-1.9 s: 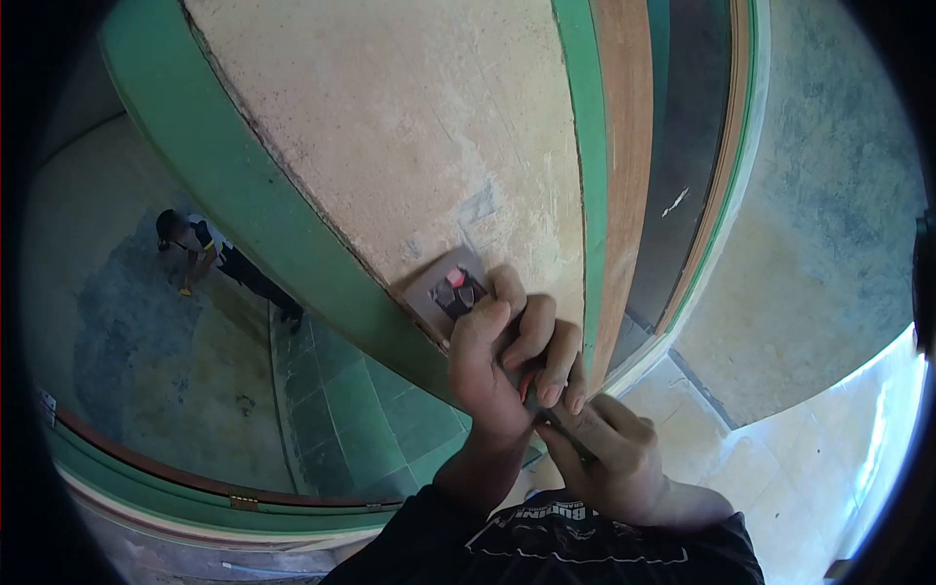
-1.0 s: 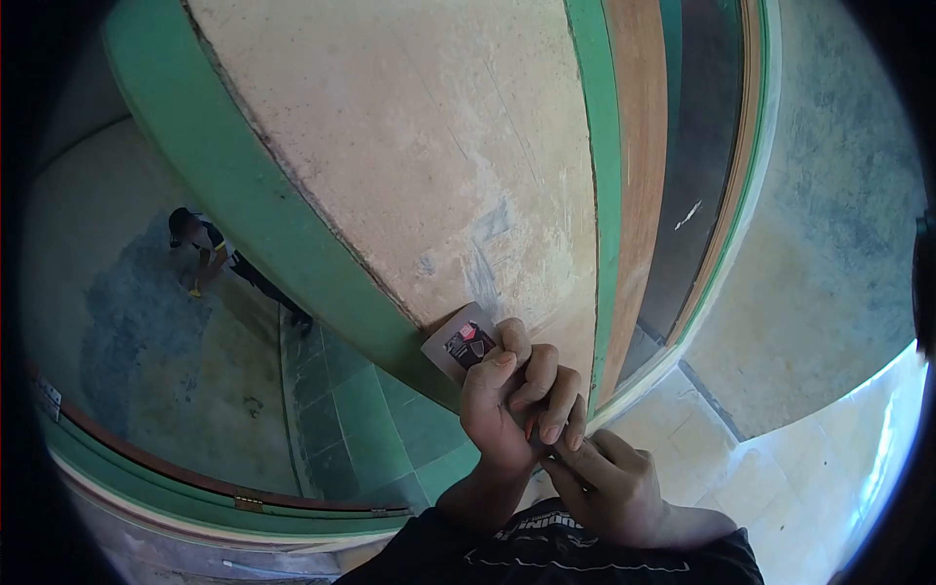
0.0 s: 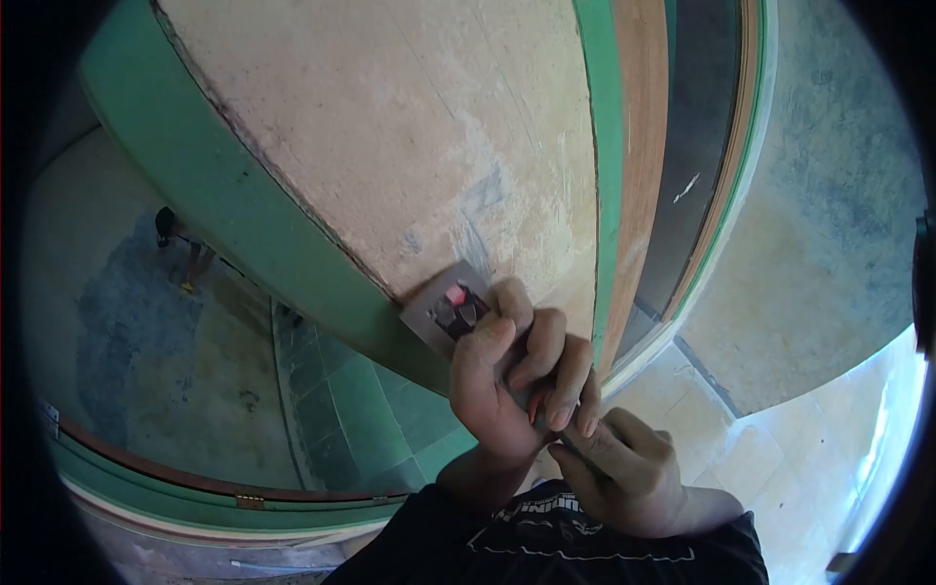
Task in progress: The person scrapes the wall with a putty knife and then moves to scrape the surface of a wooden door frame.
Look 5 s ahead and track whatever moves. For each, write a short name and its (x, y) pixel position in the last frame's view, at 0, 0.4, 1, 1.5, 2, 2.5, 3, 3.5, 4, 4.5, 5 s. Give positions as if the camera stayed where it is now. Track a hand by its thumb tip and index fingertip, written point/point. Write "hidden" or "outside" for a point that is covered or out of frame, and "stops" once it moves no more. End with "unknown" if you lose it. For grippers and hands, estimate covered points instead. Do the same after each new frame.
putty knife with black and orange handle: (512, 373) (512, 370) (518, 369) (539, 387) (532, 420) (578, 434) (570, 468) (541, 447) (530, 362) (562, 383) (554, 381)
left hand: (497, 316)/(512, 348) (496, 307)/(508, 343) (506, 310)/(523, 328) (524, 332)/(532, 344) (523, 385)/(524, 392) (585, 412)/(580, 416) (576, 446)/(570, 455) (539, 407)/(555, 413) (518, 315)/(538, 323) (550, 335)/(565, 345) (553, 330)/(558, 346)
right hand: (566, 455)/(561, 423) (552, 452)/(554, 413) (565, 431)/(557, 388) (569, 445)/(569, 381) (569, 465)/(553, 412) (601, 473)/(598, 437) (578, 486)/(581, 459) (551, 479)/(555, 447) (546, 441)/(545, 395) (583, 448)/(582, 393) (578, 452)/(572, 401)

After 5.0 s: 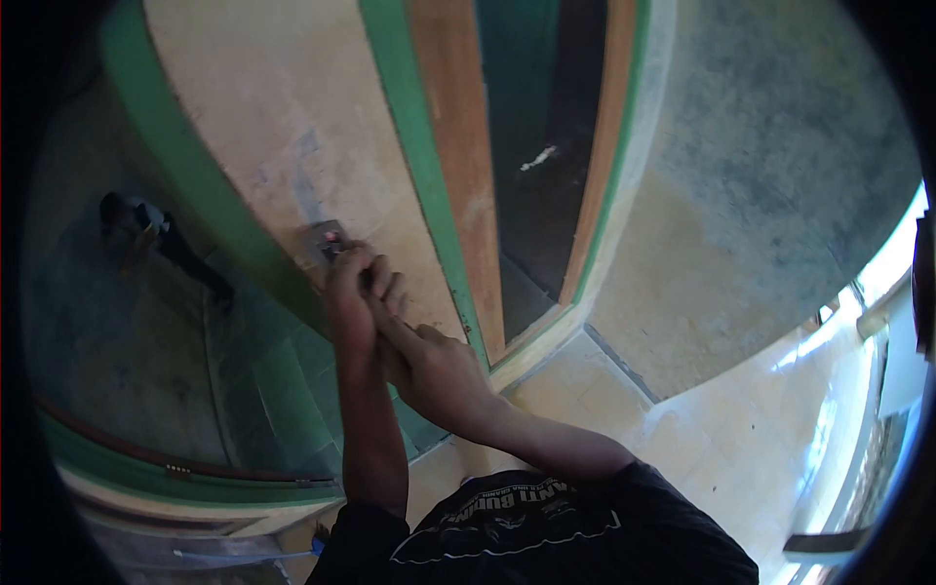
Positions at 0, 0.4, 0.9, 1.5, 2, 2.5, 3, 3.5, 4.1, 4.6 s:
putty knife with black and orange handle: (360, 285) (358, 289) (335, 262) (324, 264) (333, 247) (331, 255) (326, 246) (324, 248) (316, 241) (323, 252)
left hand: (361, 247)/(366, 260) (352, 236)/(364, 256) (327, 211)/(339, 231) (312, 213)/(319, 239) (301, 195)/(321, 219) (307, 197)/(322, 227) (306, 192)/(320, 219) (304, 194)/(317, 226) (300, 190)/(312, 221) (306, 198)/(316, 233)
right hand: (386, 353)/(372, 301) (390, 341)/(370, 295) (365, 334)/(358, 280) (357, 335)/(352, 295) (377, 323)/(365, 276) (375, 323)/(360, 285) (370, 316)/(352, 276) (368, 322)/(355, 289) (359, 321)/(343, 281) (364, 328)/(348, 290)

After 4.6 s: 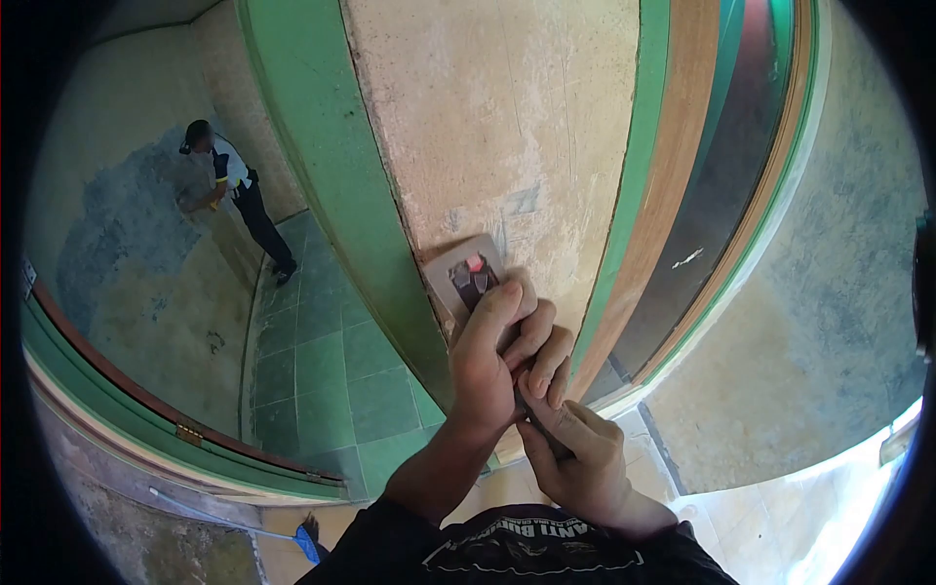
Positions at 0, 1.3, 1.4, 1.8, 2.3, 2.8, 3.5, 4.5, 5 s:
putty knife with black and orange handle: (506, 342) (530, 336) (529, 337) (518, 359) (525, 383) (497, 386) (501, 392) (497, 368) (493, 350)
left hand: (511, 276)/(514, 325) (544, 268)/(542, 315) (538, 271)/(544, 315) (478, 371)/(491, 346) (514, 463)/(512, 447) (514, 463)/(529, 432) (525, 452)/(522, 416) (530, 460)/(541, 448) (528, 456)/(535, 447)
right hand: (518, 429)/(519, 389) (542, 419)/(545, 357) (536, 415)/(547, 353) (538, 427)/(544, 362) (526, 453)/(523, 430) (543, 431)/(535, 375) (432, 415)/(478, 369) (426, 382)/(477, 355) (428, 367)/(473, 345)

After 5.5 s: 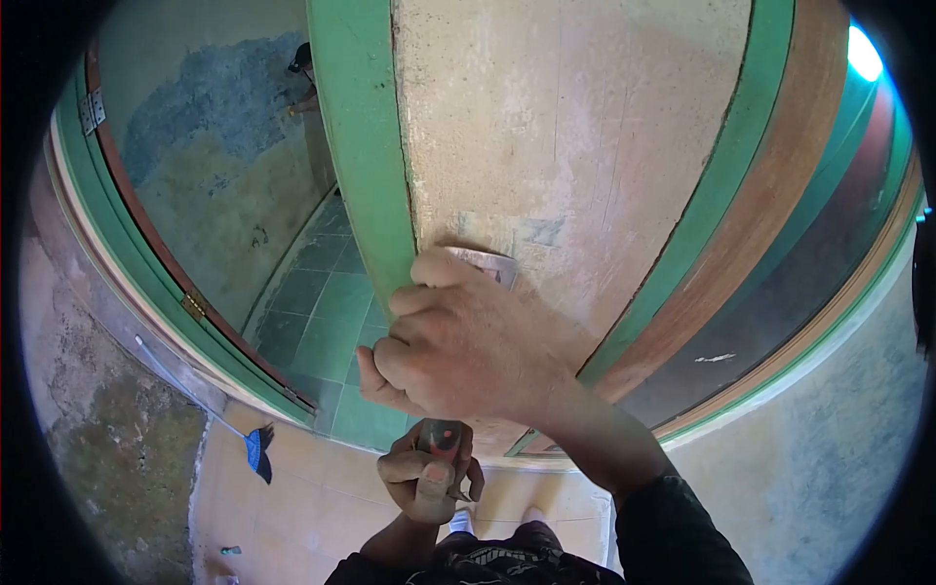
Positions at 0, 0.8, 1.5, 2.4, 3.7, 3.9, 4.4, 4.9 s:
putty knife with black and orange handle: (456, 366) (464, 357) (457, 389) (445, 401) (433, 387) (433, 397) (422, 414) (434, 405)
left hand: (430, 469)/(449, 479) (456, 460)/(455, 474) (442, 462)/(448, 478) (431, 488)/(466, 486) (443, 451)/(462, 464) (440, 464)/(458, 477) (428, 490)/(445, 518) (440, 462)/(457, 487)
right hand: (383, 354)/(443, 368) (375, 360)/(444, 370) (385, 383)/(445, 380) (380, 389)/(438, 385) (377, 378)/(422, 377) (359, 393)/(428, 386) (357, 405)/(424, 406) (379, 393)/(433, 384)

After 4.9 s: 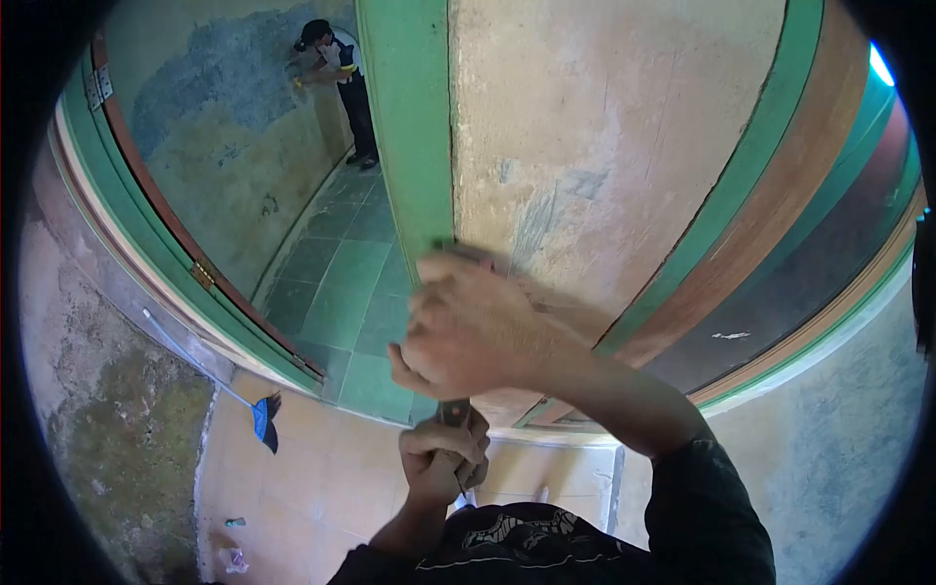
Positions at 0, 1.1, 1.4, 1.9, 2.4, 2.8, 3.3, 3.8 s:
putty knife with black and orange handle: (459, 366) (467, 328) (465, 316) (467, 340) (465, 336) (469, 337) (465, 335) (472, 302)
left hand: (463, 425)/(480, 453) (475, 403)/(494, 435) (472, 396)/(486, 419) (475, 418)/(491, 449) (467, 425)/(470, 421) (478, 422)/(489, 454) (475, 422)/(479, 458) (472, 398)/(487, 422)
right hand: (403, 352)/(459, 343) (388, 313)/(456, 326) (378, 315)/(453, 317) (400, 326)/(459, 328) (392, 319)/(455, 324) (391, 325)/(463, 331) (396, 331)/(454, 330) (392, 285)/(468, 294)

